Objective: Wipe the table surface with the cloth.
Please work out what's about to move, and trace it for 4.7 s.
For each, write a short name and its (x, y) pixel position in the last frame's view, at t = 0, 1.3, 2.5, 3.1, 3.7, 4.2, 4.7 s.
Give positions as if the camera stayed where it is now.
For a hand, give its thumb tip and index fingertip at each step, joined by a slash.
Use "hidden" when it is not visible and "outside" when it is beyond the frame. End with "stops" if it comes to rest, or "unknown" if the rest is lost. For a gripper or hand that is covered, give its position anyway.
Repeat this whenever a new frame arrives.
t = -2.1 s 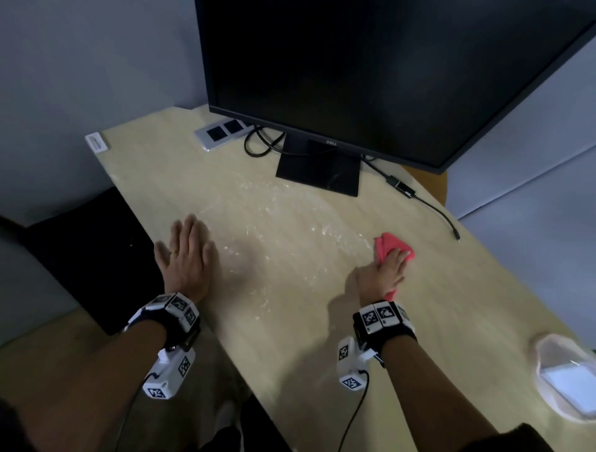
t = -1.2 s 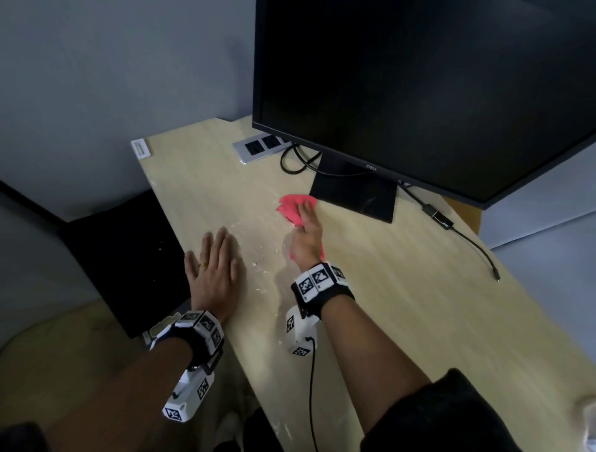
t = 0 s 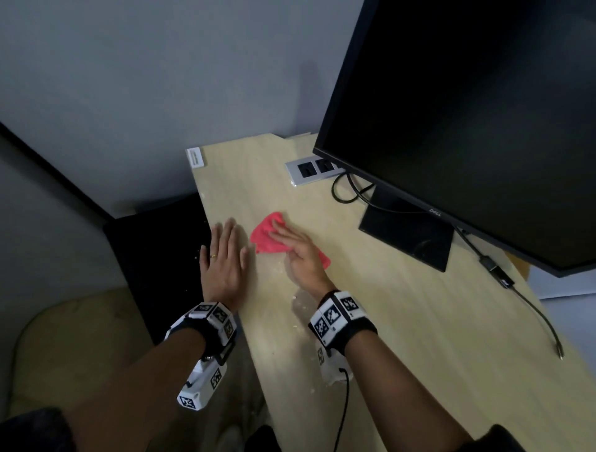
pink cloth: (277, 239) (289, 311) (304, 383) (421, 337) (341, 323) (341, 379) outside
left hand: (245, 248)/(236, 225) (249, 252)/(236, 228) (265, 307)/(264, 275) (276, 327)/(267, 290) (278, 329)/(269, 289) (275, 325)/(267, 290) (274, 323)/(266, 288)
right hand: (286, 250)/(275, 232) (297, 318)/(275, 308) (322, 389)/(296, 376) (420, 337)/(424, 313) (346, 330)/(335, 311) (341, 410)/(338, 358) outside/(280, 449)

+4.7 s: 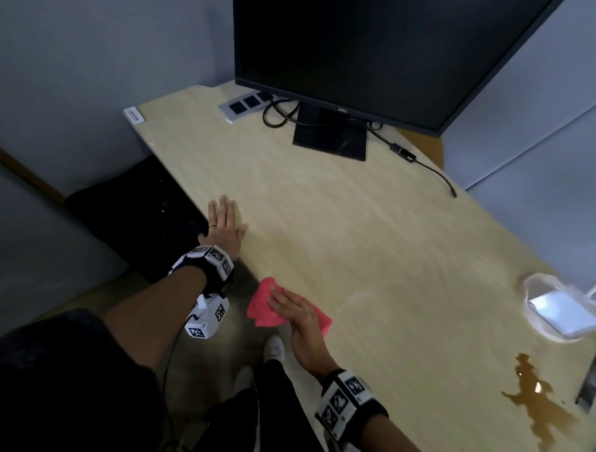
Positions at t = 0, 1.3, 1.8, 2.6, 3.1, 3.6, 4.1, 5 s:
pink cloth: (279, 307) (239, 134) (211, 136) (174, 159) (214, 210) (261, 270) (326, 300) (337, 321)
left hand: (244, 225)/(230, 202) (194, 186)/(184, 181) (196, 185)/(182, 175) (183, 197)/(162, 193) (188, 233)/(172, 217) (197, 250)/(181, 237) (244, 253)/(231, 228) (302, 282)/(299, 250)
right hand: (278, 308)/(271, 295) (237, 147)/(236, 119) (216, 147)/(201, 116) (193, 172)/(154, 158) (231, 224)/(190, 207) (273, 286)/(240, 269) (335, 311)/(323, 290) (332, 330)/(322, 307)

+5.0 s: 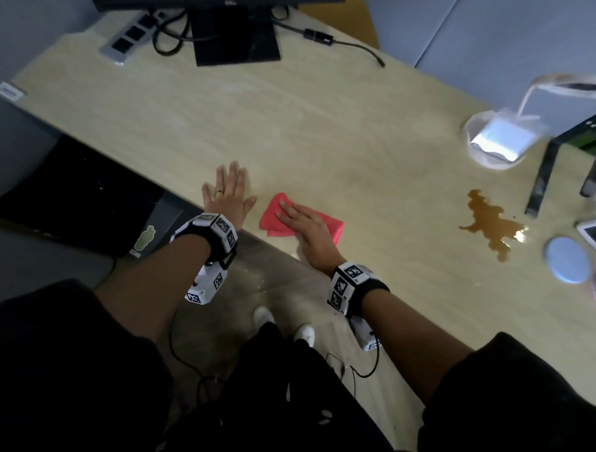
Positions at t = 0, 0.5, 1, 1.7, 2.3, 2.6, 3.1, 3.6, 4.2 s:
pink cloth: (296, 219) (336, 283) (448, 245) (409, 295) (521, 261) (527, 253) (515, 218) (477, 200) (455, 227)
left hand: (253, 197)/(240, 169) (279, 207)/(270, 180) (354, 223)/(352, 196) (367, 232)/(353, 219) (440, 215)/(430, 190) (443, 214)/(430, 194) (443, 213)/(434, 189) (451, 211)/(437, 189) (453, 207)/(437, 189)
right hand: (294, 229)/(277, 211) (341, 286)/(317, 279) (463, 264)/(459, 238) (421, 302)/(411, 278) (537, 272)/(547, 247) (529, 262)/(546, 246) (510, 226)/(533, 208) (479, 209)/(478, 185) (454, 236)/(449, 215)

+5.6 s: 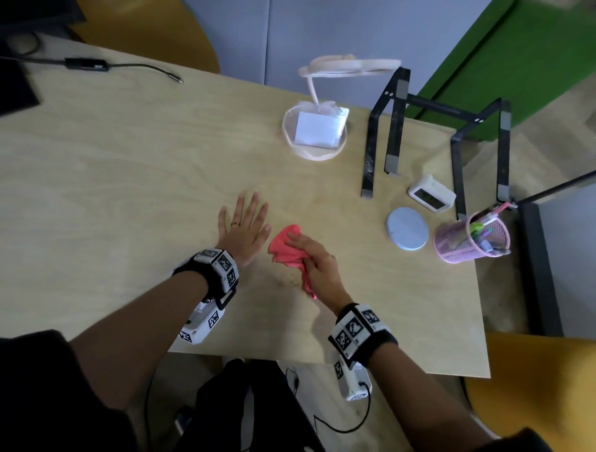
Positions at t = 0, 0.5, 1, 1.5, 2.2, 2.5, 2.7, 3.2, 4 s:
pink cloth: (291, 253) (273, 303) (321, 262) (309, 271) (306, 226) (307, 270) (307, 270) (313, 235) (308, 225)
right hand: (304, 256)/(294, 240) (290, 309)/(273, 292) (338, 254)/(333, 236) (320, 268)/(308, 245) (319, 231)/(321, 223) (318, 291)/(312, 284) (314, 296)/(316, 279) (318, 228)/(327, 220) (308, 227)/(308, 209)

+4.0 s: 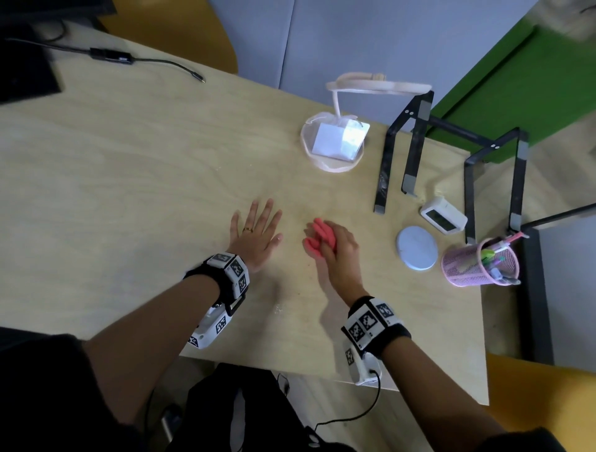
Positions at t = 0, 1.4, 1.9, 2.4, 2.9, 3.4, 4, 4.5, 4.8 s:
pink cloth: (320, 238) (284, 290) (343, 257) (292, 296) (334, 233) (320, 192) (239, 152) (229, 195) (252, 228)
left hand: (279, 233)/(280, 209) (279, 235)/(279, 210) (242, 244)/(234, 214) (241, 247)/(234, 216) (217, 236)/(205, 205) (206, 229)/(198, 208) (207, 235)/(198, 207) stops
right hand: (321, 239)/(322, 222) (273, 310)/(280, 276) (339, 270)/(349, 248) (279, 319)/(285, 281) (325, 240)/(335, 223) (295, 195)/(330, 189) (221, 161)/(229, 141) (218, 205)/(216, 182) (240, 240)/(241, 217)

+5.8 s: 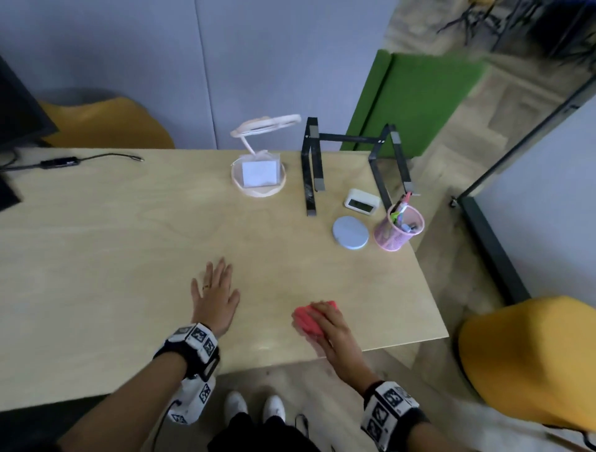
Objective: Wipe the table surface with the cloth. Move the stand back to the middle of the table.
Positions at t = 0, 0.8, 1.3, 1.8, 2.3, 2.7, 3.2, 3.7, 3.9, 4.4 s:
pink cloth: (313, 317) (334, 312) stops
black metal laptop stand: (354, 160) (354, 160) (352, 159) (366, 143) (388, 50) (267, 34) (132, 161) (148, 237) (154, 249) (157, 250)
left hand: (236, 288)/(230, 263) (316, 182)/(309, 180) (330, 187)/(324, 187) (334, 167)/(330, 168) (342, 86)/(340, 89) (184, 68)/(191, 75) (31, 257)/(42, 251) (61, 313)/(73, 306) (75, 322)/(84, 313) (76, 301)/(74, 280)
right hand: (311, 326)/(305, 308) (416, 170)/(427, 162) (407, 186)/(408, 193) (425, 176)/(418, 174) (463, 96)/(462, 96) (369, 80)/(363, 83) (234, 217)/(234, 213) (239, 279)/(235, 272) (242, 291)/(239, 284) (246, 268)/(242, 281)

